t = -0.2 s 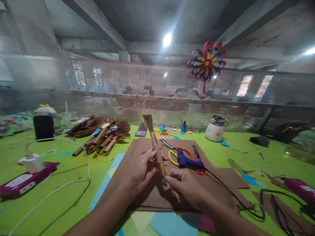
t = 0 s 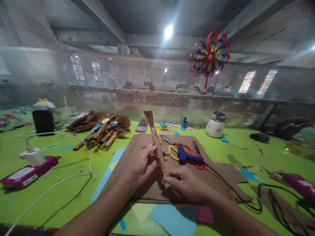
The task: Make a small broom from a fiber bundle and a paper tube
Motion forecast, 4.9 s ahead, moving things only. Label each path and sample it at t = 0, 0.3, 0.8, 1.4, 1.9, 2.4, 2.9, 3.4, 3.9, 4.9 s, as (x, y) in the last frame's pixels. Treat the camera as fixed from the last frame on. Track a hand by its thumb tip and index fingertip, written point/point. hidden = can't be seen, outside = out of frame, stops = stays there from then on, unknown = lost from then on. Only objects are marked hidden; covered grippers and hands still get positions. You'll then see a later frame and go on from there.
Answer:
small fiber broom with paper tube handle and yellow string: (157, 144) (157, 144) (158, 146) (156, 148) (155, 147) (157, 148) (160, 147) (158, 148) (159, 152) (157, 145)
right hand: (163, 179)/(167, 188) (165, 181)/(166, 191) (167, 189)/(166, 193) (169, 198)/(169, 204) (163, 200)/(169, 206) (155, 182)/(159, 183) (159, 175)/(160, 182) (162, 171)/(164, 181) (165, 179)/(161, 176) (166, 170)/(167, 179)

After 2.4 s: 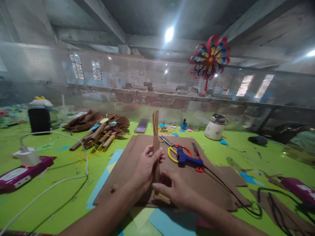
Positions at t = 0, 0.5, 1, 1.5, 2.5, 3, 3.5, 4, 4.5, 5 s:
small fiber broom with paper tube handle and yellow string: (157, 149) (159, 149) (158, 150) (158, 154) (157, 147) (156, 149) (155, 147) (162, 147) (165, 144) (168, 141)
left hand: (164, 150)/(159, 148) (159, 147)/(164, 150) (162, 151)/(165, 148) (160, 149)/(166, 148) (158, 147)/(165, 144) (159, 148)/(161, 149) (158, 147)/(160, 148) (162, 149)/(169, 156) (164, 154)/(165, 164) (167, 159)/(166, 167)
right hand: (154, 185)/(158, 186) (159, 178)/(160, 186) (162, 174)/(163, 184) (165, 182)/(160, 179) (166, 172)/(167, 182) (160, 193)/(166, 207) (166, 170)/(170, 177) (162, 172)/(160, 178) (164, 169)/(164, 175) (166, 167)/(164, 173)

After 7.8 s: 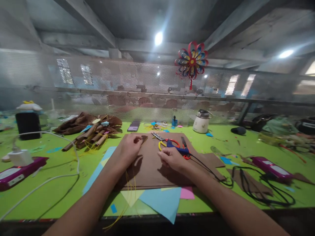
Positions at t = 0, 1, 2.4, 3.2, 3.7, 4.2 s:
right hand: (158, 153)/(165, 163) (162, 150)/(160, 157) (159, 149)/(156, 163) stops

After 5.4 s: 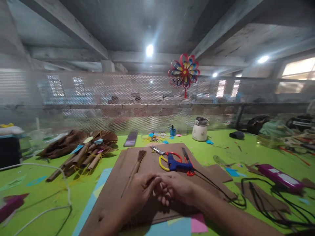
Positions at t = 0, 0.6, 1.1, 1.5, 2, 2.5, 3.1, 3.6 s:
left hand: (160, 178)/(160, 189) (160, 187)/(162, 191) (156, 185)/(161, 186) (158, 183)/(161, 191) (158, 183)/(159, 190) (157, 177)/(157, 187) (160, 180)/(154, 195) (166, 183)/(166, 185)
right hand: (159, 176)/(154, 190) (161, 180)/(156, 193) (160, 175)/(158, 191) (161, 176)/(159, 189) (160, 176)/(158, 192) (160, 178)/(157, 187) (160, 175)/(158, 174) (234, 205)/(242, 215)

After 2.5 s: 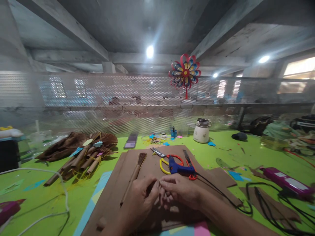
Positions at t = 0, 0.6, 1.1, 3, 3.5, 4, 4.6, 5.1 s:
small brown paper square: (258, 200) (258, 200) (258, 200) (264, 190) (259, 177) (256, 158) (166, 184) (184, 153)
left hand: (158, 182)/(159, 193) (162, 185)/(155, 202) (168, 188)/(168, 191) (175, 199)/(172, 205) (174, 198)/(172, 202) unknown
right hand: (161, 183)/(159, 193) (162, 179)/(160, 179) (241, 214)/(251, 225) (272, 203)/(267, 199) (256, 164)/(265, 173) (261, 150)/(270, 156) (168, 168)/(176, 178) (189, 144)/(188, 149)

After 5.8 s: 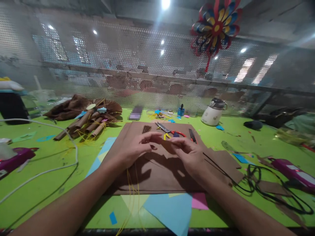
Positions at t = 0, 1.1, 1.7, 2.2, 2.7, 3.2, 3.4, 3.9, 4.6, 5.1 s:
small brown paper square: (169, 144) (179, 134) (161, 154) (167, 164) (167, 163) (147, 131) (144, 130) (148, 133) (153, 137) (154, 139)
left hand: (156, 148)/(164, 137) (148, 131)/(147, 131) (161, 145)/(164, 147) (164, 157)/(167, 156) (165, 151)/(165, 152) (144, 133)/(142, 133) (139, 130)/(136, 129) (143, 132)/(140, 134) (146, 135)/(145, 138) (146, 134)/(147, 137)
right hand: (173, 146)/(171, 143) (188, 137)/(189, 137) (179, 146)/(174, 144) (170, 150)/(172, 152) (170, 151)/(170, 152) (172, 147)/(169, 145) (159, 171)/(158, 164) (161, 170)/(168, 165) (170, 161)/(168, 161) (159, 167)/(164, 161)

